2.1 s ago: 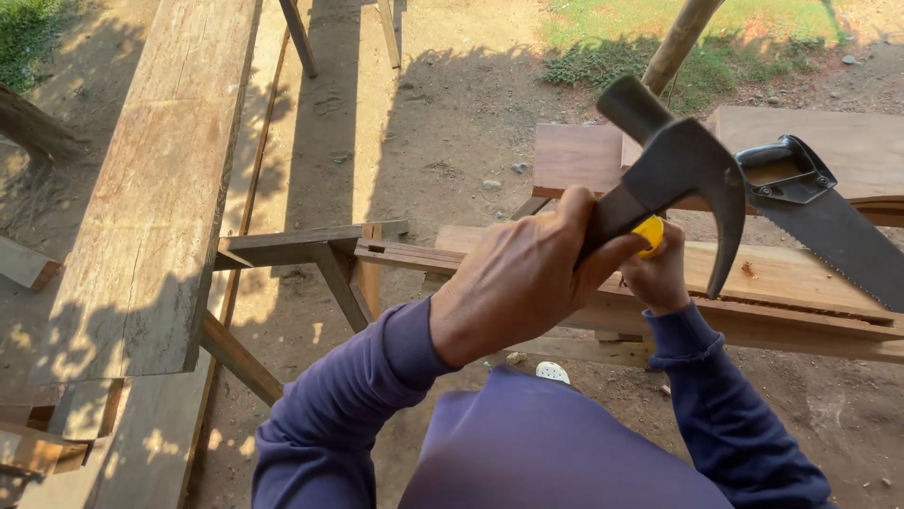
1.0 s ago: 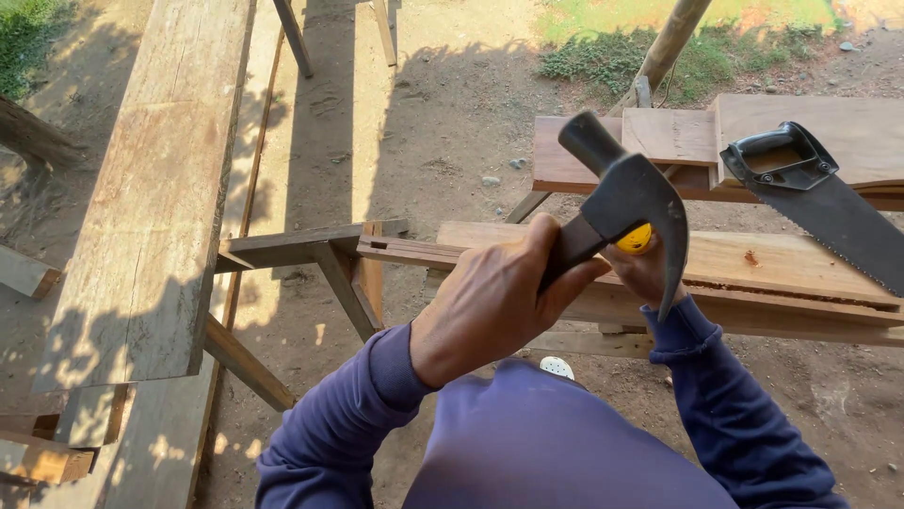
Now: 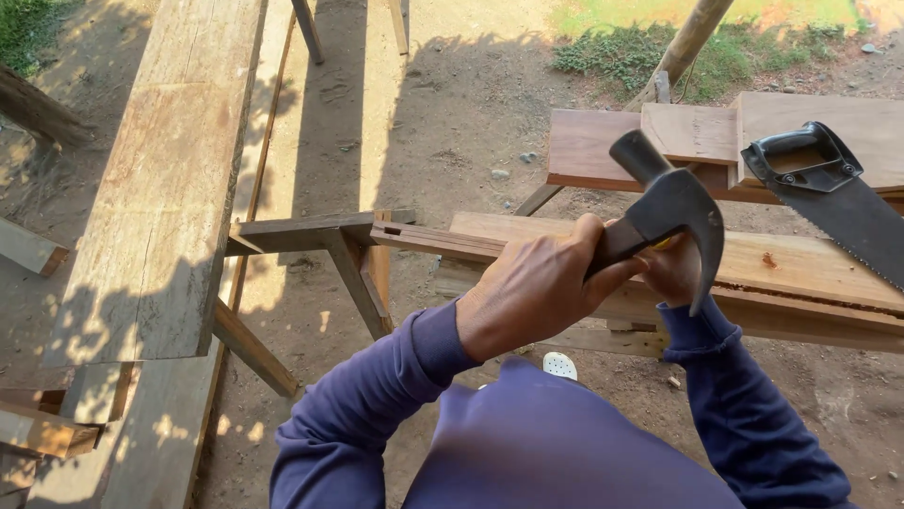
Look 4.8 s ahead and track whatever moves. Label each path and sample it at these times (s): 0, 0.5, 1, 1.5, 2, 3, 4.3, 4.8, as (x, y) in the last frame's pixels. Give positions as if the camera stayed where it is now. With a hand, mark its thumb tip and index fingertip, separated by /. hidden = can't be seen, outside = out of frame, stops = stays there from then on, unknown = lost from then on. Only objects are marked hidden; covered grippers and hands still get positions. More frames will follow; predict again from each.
black claw hammer: (650, 219) (616, 252) (588, 252) (597, 240) (595, 208) (632, 210) (612, 165) (505, 221)
yellow-handled chisel: (664, 245) (639, 235) (614, 225) (641, 215) (630, 229) (641, 233) (636, 222) (633, 217)
left hand: (631, 271)/(590, 246) (610, 289)/(566, 277) (592, 297)/(558, 293) (588, 297)/(550, 282) (594, 267)/(553, 260) (630, 261)/(582, 255) (631, 226)/(576, 217) (526, 246)/(502, 257)
right hand: (614, 228)/(615, 221) (596, 227)/(610, 233) (580, 233)/(595, 229) (608, 249)/(609, 244) (599, 239)/(601, 228) (605, 238)/(607, 224) (602, 243)/(604, 228) (598, 237)/(611, 240)

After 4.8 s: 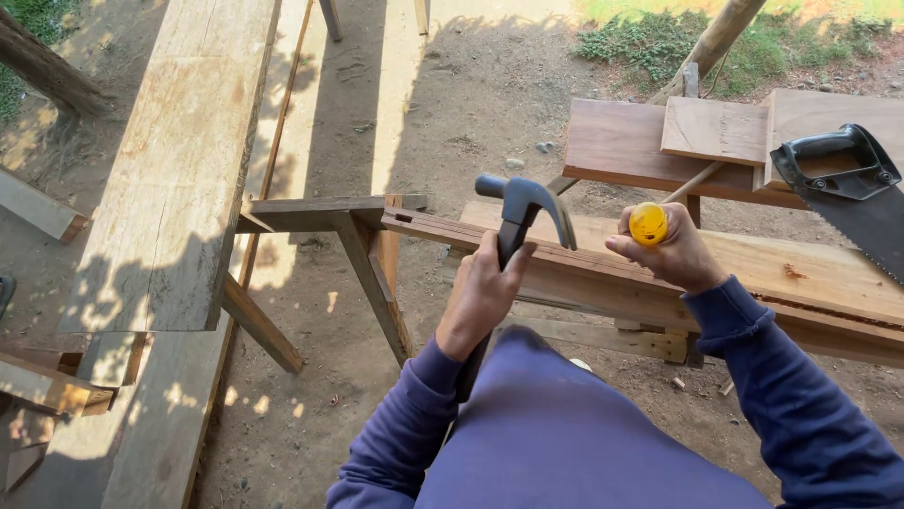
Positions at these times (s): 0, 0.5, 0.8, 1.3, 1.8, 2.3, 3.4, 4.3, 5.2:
black claw hammer: (514, 221) (509, 245) (507, 244) (505, 249) (503, 246) (503, 248) (821, 250) (790, 237) (881, 176)
yellow-handled chisel: (648, 226) (552, 259) (542, 267) (803, 239) (733, 231) (765, 240) (736, 233) hidden (728, 256)
left hand: (533, 249)/(508, 257) (514, 271)/(489, 272) (507, 278)/(487, 267) (511, 270)/(486, 272) (510, 267)/(485, 271) (510, 269)/(486, 272) (799, 286)/(794, 216) (756, 272)/(724, 226) (812, 254)/(755, 207)
right hand: (609, 244)/(622, 248) (530, 264)/(539, 250) (515, 280)/(528, 269) (767, 212)/(774, 233) (713, 208)/(723, 219) (761, 224)/(765, 246) (719, 256)/(696, 241) (680, 238)/(681, 243) (688, 251)/(682, 240)

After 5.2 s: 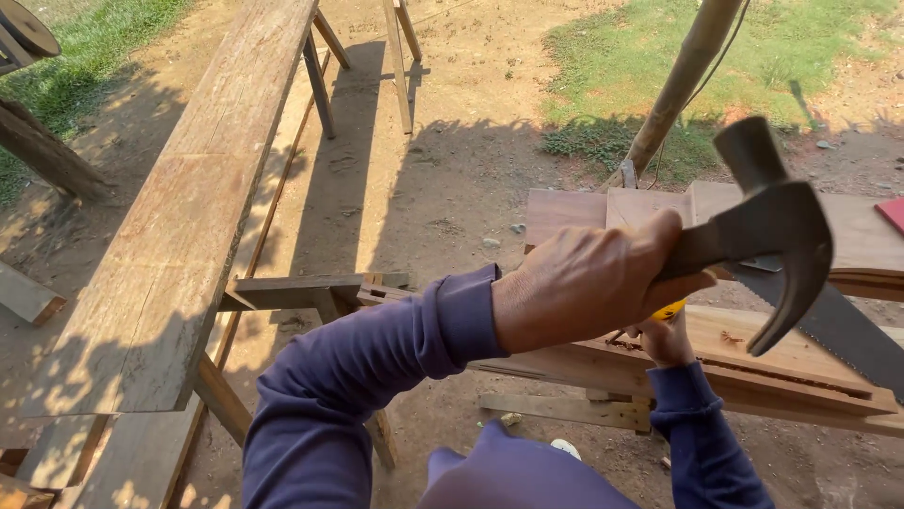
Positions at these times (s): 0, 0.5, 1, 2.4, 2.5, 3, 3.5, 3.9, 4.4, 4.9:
black claw hammer: (727, 235) (735, 224) (721, 217) (498, 324) (492, 330) (493, 323) (488, 329) (485, 327) (484, 298) (492, 309)
yellow-handled chisel: (664, 311) (665, 312) (658, 308) (545, 302) (530, 307) (672, 295) (526, 305) (532, 304) (515, 316) (788, 307)
left hand: (691, 297)/(649, 262) (691, 293)/(638, 253) (688, 295)/(634, 252) (503, 346)/(476, 348) (502, 345)/(475, 347) (499, 343)/(474, 345) (499, 340)/(472, 343) (495, 341)/(472, 340) (491, 343)/(474, 345) (500, 329)/(476, 336)
right hand: (628, 307)/(626, 299) (626, 307)/(626, 297) (626, 305)/(623, 300) (515, 304)/(521, 288) (504, 311)/(514, 302) (637, 289)/(645, 296) (502, 310)/(510, 304) (502, 309)/(510, 298) (486, 326)/(500, 317) (785, 296)/(785, 316)

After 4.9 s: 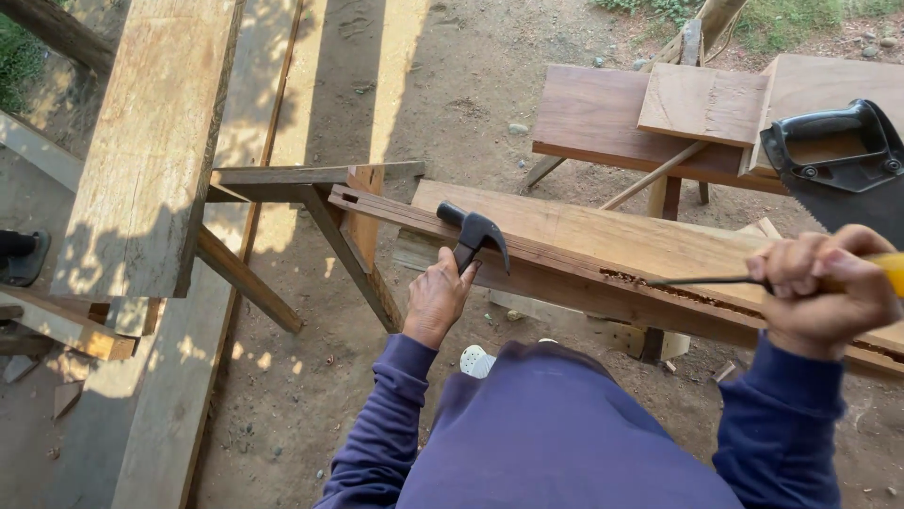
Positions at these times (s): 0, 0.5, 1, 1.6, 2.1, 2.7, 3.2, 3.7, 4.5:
black claw hammer: (469, 242) (469, 239) (469, 241) (473, 236) (559, 179) (594, 216) (654, 253) (652, 251) (639, 162)
yellow-handled chisel: (819, 279) (731, 260) (698, 240) (655, 228) (648, 216) (629, 231) hidden hidden (626, 218)
left hand: (476, 265)/(450, 271) (476, 260)/(449, 265) (475, 262)/(450, 267) (481, 258)/(454, 269) (549, 238)/(509, 237) (578, 275)/(530, 266) (629, 297)/(583, 257) (625, 289)/(573, 252) (587, 259)/(535, 224)
right hand: (820, 264)/(812, 290) (726, 243)/(725, 265) (674, 222)/(683, 242) (608, 217)/(619, 229) (583, 212)/(595, 218) (595, 226)/(600, 224) (601, 225)/(607, 213) (584, 235)/(596, 222) (584, 226)/(595, 224)

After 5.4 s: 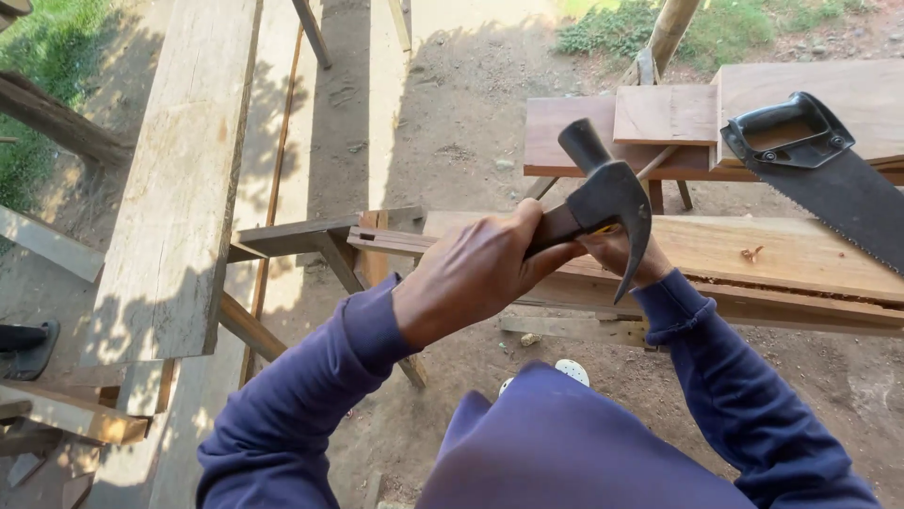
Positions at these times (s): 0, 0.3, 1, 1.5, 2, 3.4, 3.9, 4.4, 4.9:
black claw hammer: (582, 209) (520, 142) (549, 218) (469, 251) (465, 275) (471, 257) (471, 255) (491, 225) (546, 209)
yellow-handled chisel: (605, 229) (583, 207) (605, 211) (541, 221) (497, 246) (683, 236) (641, 231) (623, 216) (586, 228)
left hand: (572, 247)/(529, 229) (548, 212)/(505, 199) (544, 253)/(510, 248) (478, 271)/(454, 284) (479, 280)/(454, 286) (479, 274)/(456, 283) (479, 273)/(456, 284) (500, 255)/(479, 267) (556, 274)/(508, 266)
right hand: (565, 216)/(572, 202) (568, 220)/(576, 213) (566, 228)/(571, 221) (514, 225)/(521, 217) (466, 251)/(477, 242) (663, 219)/(676, 239) (607, 226)/(621, 233) (581, 219)/(590, 226) (564, 229)/(565, 219)

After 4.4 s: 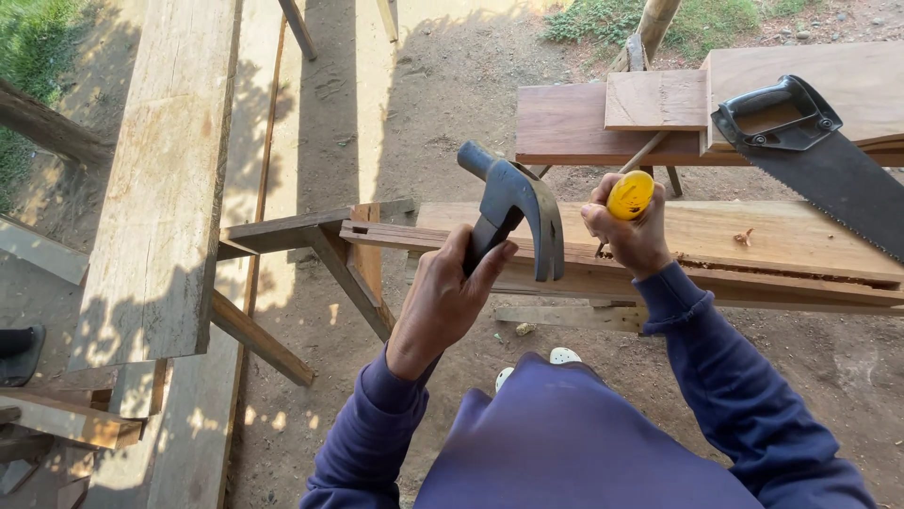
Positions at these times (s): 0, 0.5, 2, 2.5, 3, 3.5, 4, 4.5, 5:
black claw hammer: (496, 215) (559, 195) (532, 107) (495, 68) (538, 145) (462, 235) (467, 283) (472, 262) (471, 261)
yellow-handled chisel: (626, 204) (588, 217) (606, 206) (612, 204) (603, 203) (597, 205) (505, 262) (526, 287) (715, 231)
left hand: (507, 244)/(485, 258) (572, 261)/(520, 254) (559, 208)/(520, 201) (533, 168)/(495, 165) (559, 213)/(520, 199) (479, 255)/(455, 271) (479, 286)/(454, 295) stops
right hand: (583, 208)/(593, 215) (565, 218)/(566, 208) (579, 222)/(588, 216) (574, 214)/(584, 204) (574, 218)/(574, 200) (558, 213)/(575, 222) (480, 271)/(489, 258) (512, 304)/(516, 292) (698, 214)/(707, 235)

